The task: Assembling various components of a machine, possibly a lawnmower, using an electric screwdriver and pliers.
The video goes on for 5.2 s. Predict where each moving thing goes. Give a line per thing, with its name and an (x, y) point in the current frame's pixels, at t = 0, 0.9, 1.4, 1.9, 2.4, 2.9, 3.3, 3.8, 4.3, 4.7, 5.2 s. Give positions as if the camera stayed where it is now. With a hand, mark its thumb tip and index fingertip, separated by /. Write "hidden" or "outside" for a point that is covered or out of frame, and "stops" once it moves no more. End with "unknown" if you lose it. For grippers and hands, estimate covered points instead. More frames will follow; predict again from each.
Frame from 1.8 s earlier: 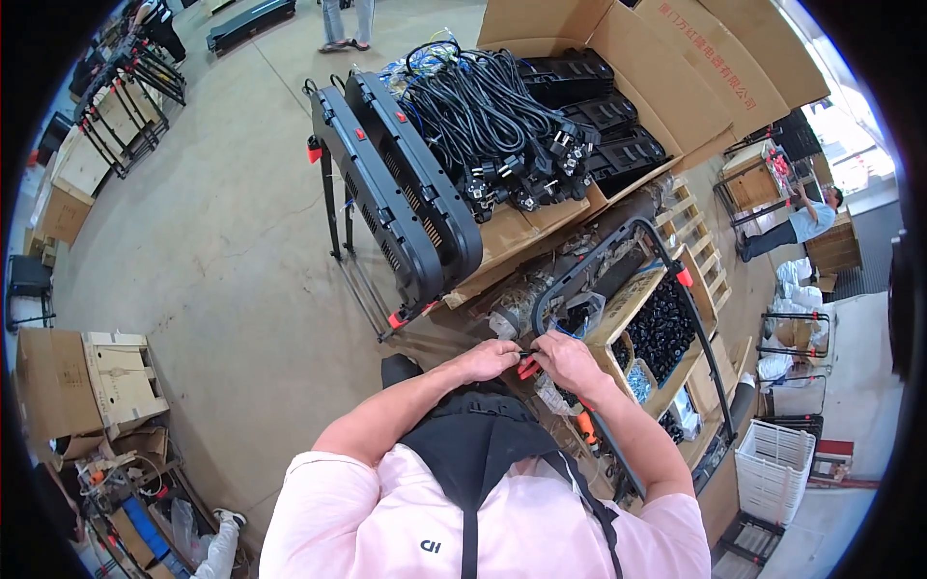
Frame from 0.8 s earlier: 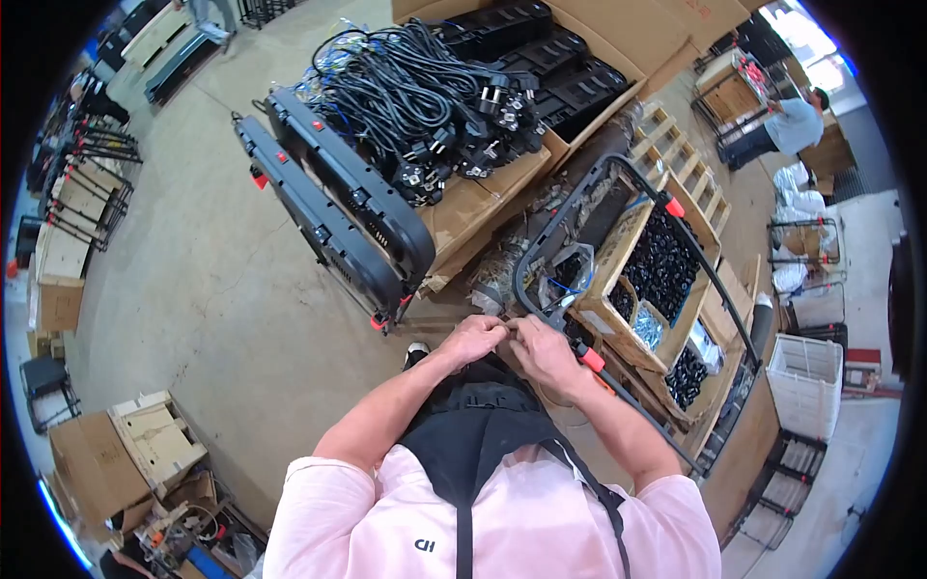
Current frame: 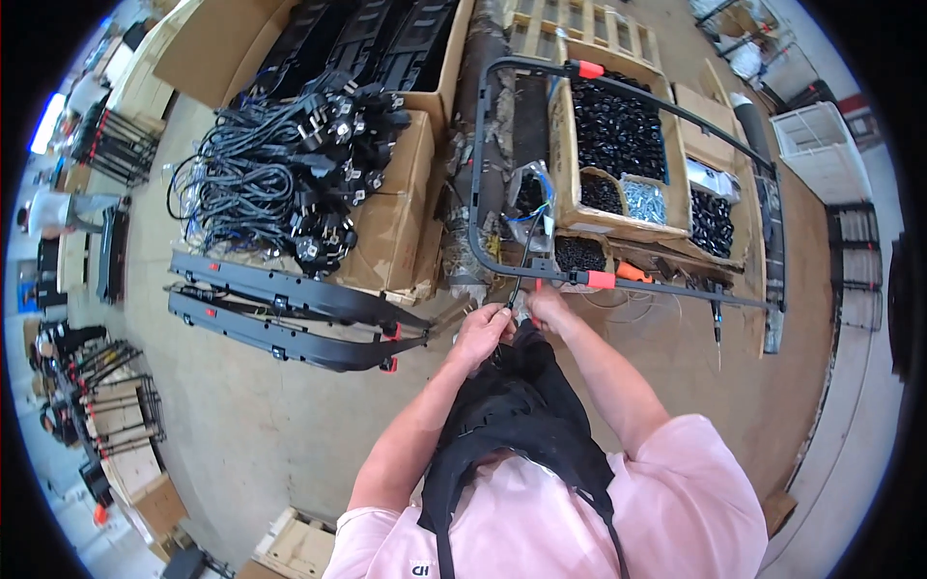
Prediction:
red-handled pliers: (539, 287) (545, 341) (548, 344) (545, 349) (530, 335) (537, 325) (545, 322) (546, 326) (536, 320) stops
black power cord with colored wires: (513, 295) (512, 292) (510, 279) (518, 259) (524, 223) (535, 217) stops
left hand: (513, 308)/(521, 314) (510, 303)/(515, 312) (516, 292)/(513, 306) (517, 277)/(520, 294) (527, 237)/(502, 232) (533, 232)/(513, 233) (531, 232)/(510, 234) (531, 232)/(509, 232) (534, 228)/(513, 227) stops
right hand: (530, 301)/(535, 309) (540, 357)/(547, 315) (539, 356)/(552, 310) (524, 363)/(553, 308) (512, 347)/(534, 297) (507, 335)/(528, 294) (519, 331)/(531, 294) (519, 326)/(533, 294) (511, 323)/(530, 292) stops

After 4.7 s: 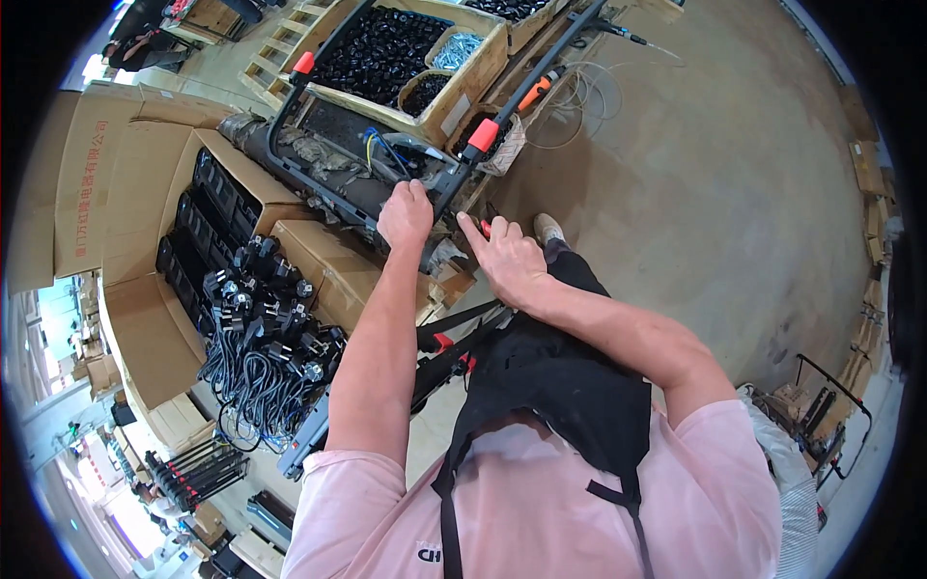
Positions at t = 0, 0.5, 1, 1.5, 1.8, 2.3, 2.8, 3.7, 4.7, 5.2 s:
red-handled pliers: (484, 229) (477, 227) (483, 230) (485, 225) (514, 199) (481, 197) (474, 186) stops
black power cord with colored wires: (406, 174) (402, 175) (397, 179) (401, 181) (402, 176) (402, 186) (385, 154) stops
black vented plastic cover: (226, 195) (226, 195) (226, 195) (226, 195) (226, 195) (226, 195) (226, 195) (218, 184) (229, 156) (350, 165)
left hand: (414, 181)/(411, 195) (412, 180)/(410, 197) (410, 181)/(408, 197) (412, 187)/(411, 203) (411, 184)/(413, 201) (418, 198)/(419, 217) (292, 190)/(294, 192) (247, 198)/(238, 208) (238, 215)/(233, 214) (373, 221)/(356, 228)
right hand: (493, 256)/(466, 219) (486, 251)/(462, 217) (498, 250)/(468, 206) (523, 242)/(505, 229) (532, 227)/(533, 220) (497, 228)/(503, 229) (545, 185)/(544, 187) (513, 148)/(505, 143) (417, 89)/(414, 93) (379, 157)/(378, 162)

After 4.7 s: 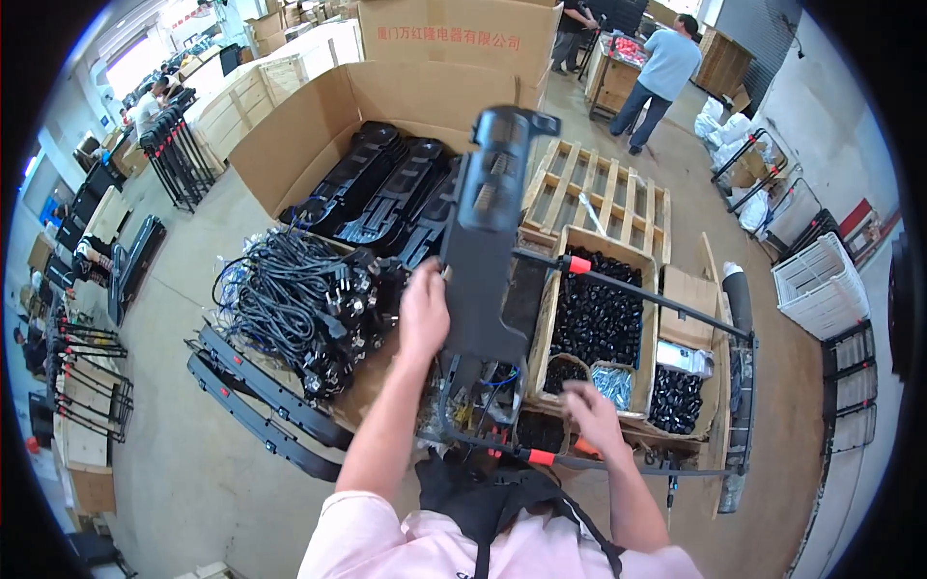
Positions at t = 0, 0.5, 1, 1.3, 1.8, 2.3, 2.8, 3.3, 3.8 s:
black vented plastic cover: (485, 239) (491, 342) (487, 346) (478, 343) (475, 329) stops
orange power screwdriver: (587, 447) (587, 447) (587, 447) (587, 447) (587, 447) (589, 446) (605, 445) (616, 487) (667, 477)
left hand: (432, 275)/(431, 262) (449, 389)/(439, 372) (449, 406)/(436, 383) (446, 402)/(433, 377) (526, 446)/(544, 445) (515, 443)/(525, 440) (544, 435)/(537, 435) (557, 430)/(554, 441) (565, 410)/(566, 423)
right hand: (567, 399)/(564, 388) (503, 369)/(498, 365) (495, 369)/(493, 366) (525, 375)/(524, 368) (576, 492)/(565, 494) (565, 442)/(559, 444) (588, 438)/(589, 442) (600, 482)/(602, 474) (632, 479)/(651, 455)

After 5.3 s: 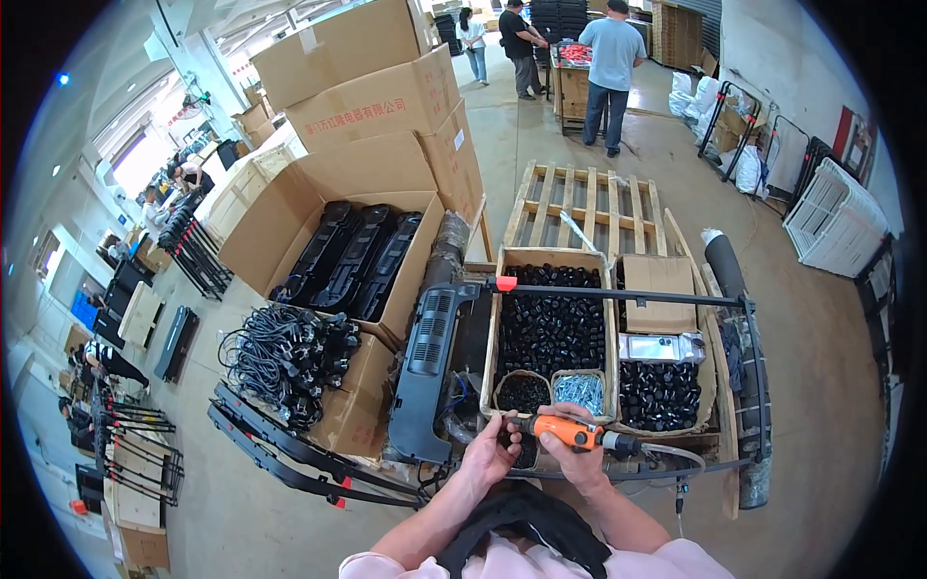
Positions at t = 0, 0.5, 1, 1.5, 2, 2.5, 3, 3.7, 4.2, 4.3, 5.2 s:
black vented plastic cover: (426, 369) (426, 369) (432, 371) (447, 381) (446, 386) (439, 385) stops
orange power screwdriver: (569, 431) (552, 397) (489, 367) (437, 338) (426, 341) (426, 343) (450, 391) (483, 457) (485, 465) (482, 465) (472, 464)
handful of small black screws: (504, 436) (474, 455) hidden hidden hidden hidden (421, 453) (452, 479) (429, 492) stops
left hand: (495, 414)/(510, 417) (474, 434)/(483, 432) (378, 409)/(391, 407) (394, 383)/(407, 382) (391, 399)/(402, 398) (395, 419)/(410, 419) (416, 429)/(428, 432) (439, 457)/(456, 459) (416, 474)/(430, 474) (419, 474)/(432, 474) (427, 470)/(440, 474)
right hand: (542, 438)/(556, 407) (524, 404)/(537, 373) (455, 379)/(463, 347) (403, 349)/(409, 323) (398, 352)/(401, 330) (398, 356)/(400, 339) (411, 405)/(417, 374) (458, 468)/(457, 436) (460, 477)/(455, 447) (459, 477)/(453, 448) (447, 475)/(442, 448)

